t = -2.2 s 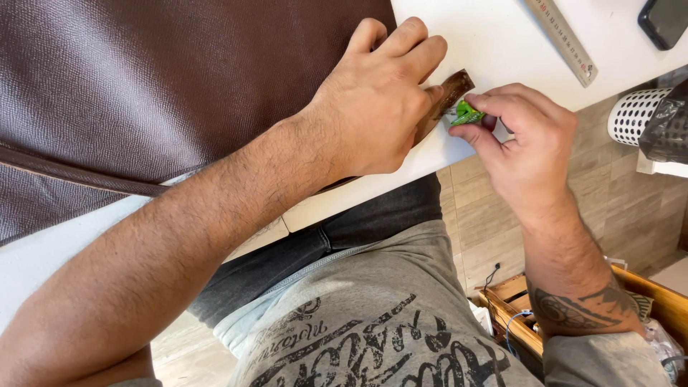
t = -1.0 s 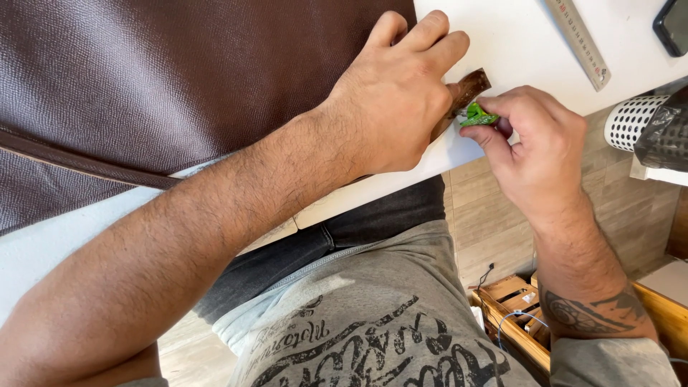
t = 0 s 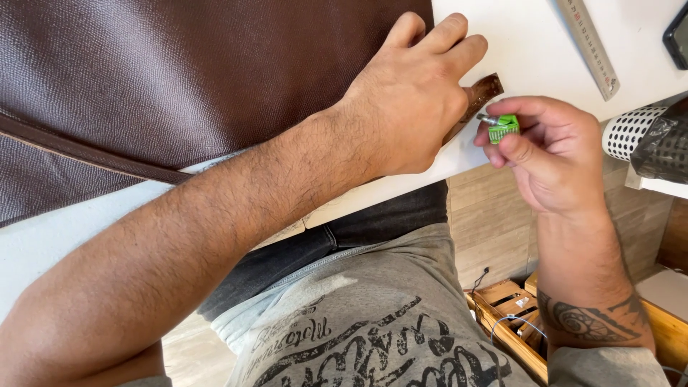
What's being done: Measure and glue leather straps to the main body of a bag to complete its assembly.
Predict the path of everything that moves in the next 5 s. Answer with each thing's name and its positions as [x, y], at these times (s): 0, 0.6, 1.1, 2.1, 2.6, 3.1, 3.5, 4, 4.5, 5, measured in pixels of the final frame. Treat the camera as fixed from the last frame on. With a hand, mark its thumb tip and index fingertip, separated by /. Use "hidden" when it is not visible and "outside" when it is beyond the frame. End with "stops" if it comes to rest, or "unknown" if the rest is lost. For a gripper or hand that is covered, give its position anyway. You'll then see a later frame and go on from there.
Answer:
small green glue tube: [502, 127] [490, 120] [493, 118] [478, 119] [496, 96] [484, 108] [497, 102] [511, 86] [503, 86] [495, 92]
left hand: [454, 123]/[476, 94] [444, 126]/[466, 99] [438, 124]/[454, 103] [443, 122]/[464, 97] [441, 123]/[454, 101] [437, 123]/[455, 102] [443, 123]/[471, 96] [438, 123]/[470, 92] [435, 122]/[441, 109] [446, 121]/[453, 112]
right hand: [501, 137]/[495, 109] [486, 119]/[482, 107] [487, 121]/[501, 100] [476, 112]/[488, 99] [492, 91]/[504, 81] [487, 99]/[498, 93] [491, 99]/[503, 89] [507, 78]/[520, 70] [497, 81]/[508, 73] [495, 84]/[507, 75]

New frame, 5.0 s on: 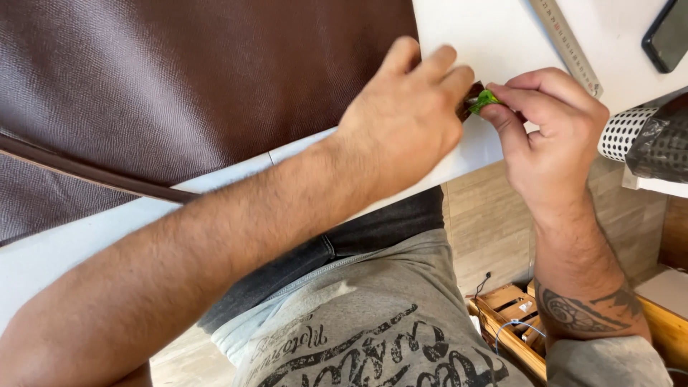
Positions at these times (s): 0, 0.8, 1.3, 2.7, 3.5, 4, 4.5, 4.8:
small green glue tube: [483, 101] [486, 108] [465, 125] [483, 135] [484, 131] [489, 121] [492, 106] [503, 104]
long brown leather strap: [91, 175] [148, 193] [144, 196] [147, 197] [150, 195] [150, 197] [144, 195] [138, 196]
left hand: [437, 130]/[443, 121] [429, 177]/[438, 149] [427, 176]/[442, 142] [428, 177]/[436, 143] [428, 178]/[432, 155] [426, 177]/[435, 149] stops
right hand: [482, 94]/[493, 85] [483, 104]/[492, 93] [467, 118]/[474, 111] [481, 130]/[478, 121] [483, 126]/[480, 112] [478, 116]/[489, 105] [477, 109]/[492, 95] [493, 101]/[507, 88]

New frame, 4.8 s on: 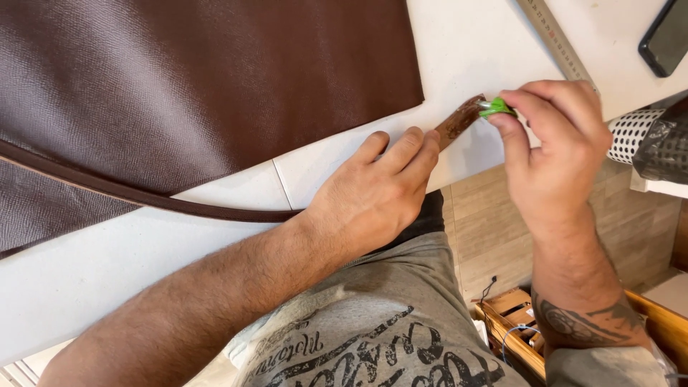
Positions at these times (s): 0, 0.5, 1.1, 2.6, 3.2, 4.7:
small green glue tube: [496, 108] [493, 103] [482, 109] [484, 143] [466, 142] [467, 126]
left hand: [420, 181]/[432, 148] [421, 180]/[433, 143] [420, 181]/[431, 149] [425, 182]/[426, 163] stops
right hand: [486, 105]/[500, 93] [484, 98]/[497, 88] [476, 105]/[488, 91] [483, 142]/[485, 131] [468, 144]/[471, 131] [465, 120]/[466, 106]

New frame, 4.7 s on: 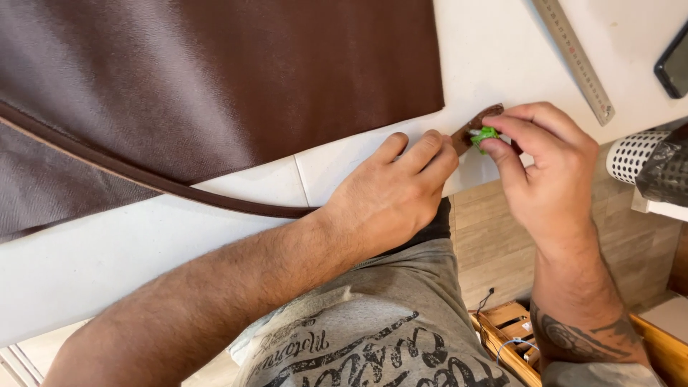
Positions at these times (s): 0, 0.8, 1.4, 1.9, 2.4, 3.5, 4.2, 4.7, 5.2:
small green glue tube: [484, 135] [484, 137] [516, 132] [522, 137] [515, 141] [509, 133] [540, 134] [489, 154] [501, 152]
long brown leather strap: [163, 184] [163, 185] [173, 186] [184, 188] [188, 186] stops
left hand: [435, 181]/[438, 171] [436, 182]/[443, 165] [435, 182]/[456, 152] [442, 186]/[460, 160] stops
right hand: [482, 130]/[484, 116] [485, 129]/[488, 115] [497, 134]/[501, 120] [495, 143]/[500, 126] [489, 146]/[494, 129] [493, 130]/[502, 118] [522, 129]/[527, 121] [480, 145]/[484, 130] [488, 147]/[492, 133]

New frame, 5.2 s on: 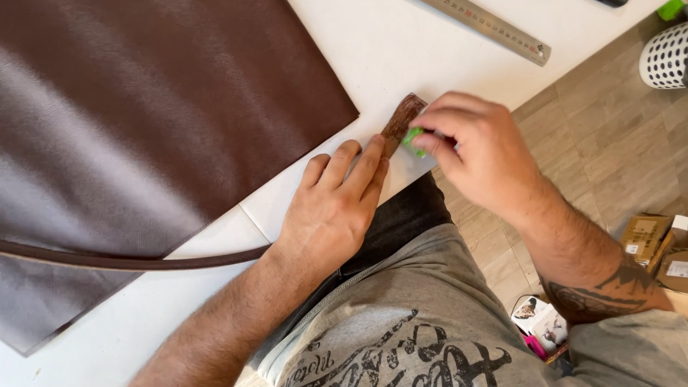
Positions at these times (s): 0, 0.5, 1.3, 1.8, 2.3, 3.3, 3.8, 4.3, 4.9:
small green glue tube: [414, 140] [521, 59] [483, 88] stops
long brown leather strap: [142, 264] [136, 267] [52, 298] outside outside outside outside hidden hidden
left hand: [370, 184]/[384, 156] [366, 185]/[383, 159] [389, 190]/[387, 143] [327, 212]/[331, 182] outside outside outside unknown
right hand: [414, 135]/[412, 122] [530, 58]/[529, 44] [480, 95]/[504, 60] [495, 114]/[508, 99] [352, 297]/[359, 289] unknown

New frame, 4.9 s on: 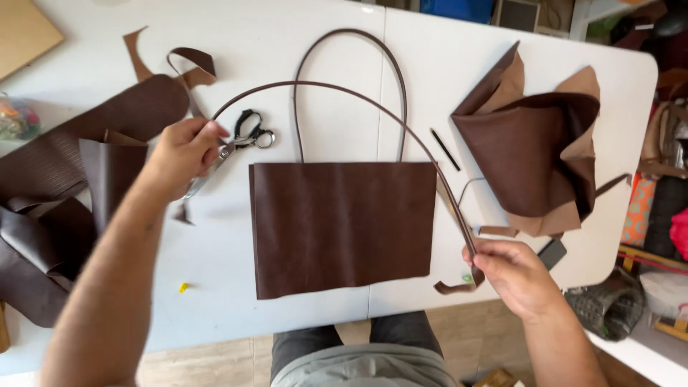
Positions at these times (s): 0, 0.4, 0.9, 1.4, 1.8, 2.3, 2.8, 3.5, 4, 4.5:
long brown leather strap: [360, 96] [367, 76] [381, 52] [418, 75] [411, 73] [411, 77] [408, 86] [416, 95] stops
left hand: [214, 125]/[224, 141] [251, 111]/[237, 87] [265, 106]/[263, 89] [305, 85]/[304, 66] [300, 95]/[299, 80] [298, 92]/[302, 78] [312, 95]/[311, 82] [416, 162]/[406, 147] [412, 168]/[403, 155] [412, 165]/[402, 153]
right hand: [473, 259]/[465, 260] [447, 208]/[444, 203] [433, 190]/[430, 191] [414, 178]/[413, 179] [403, 177]/[406, 179] [401, 177]/[403, 178] [405, 178]/[406, 179] [408, 178]/[413, 180] [425, 166]/[420, 166] [432, 165]/[435, 158]

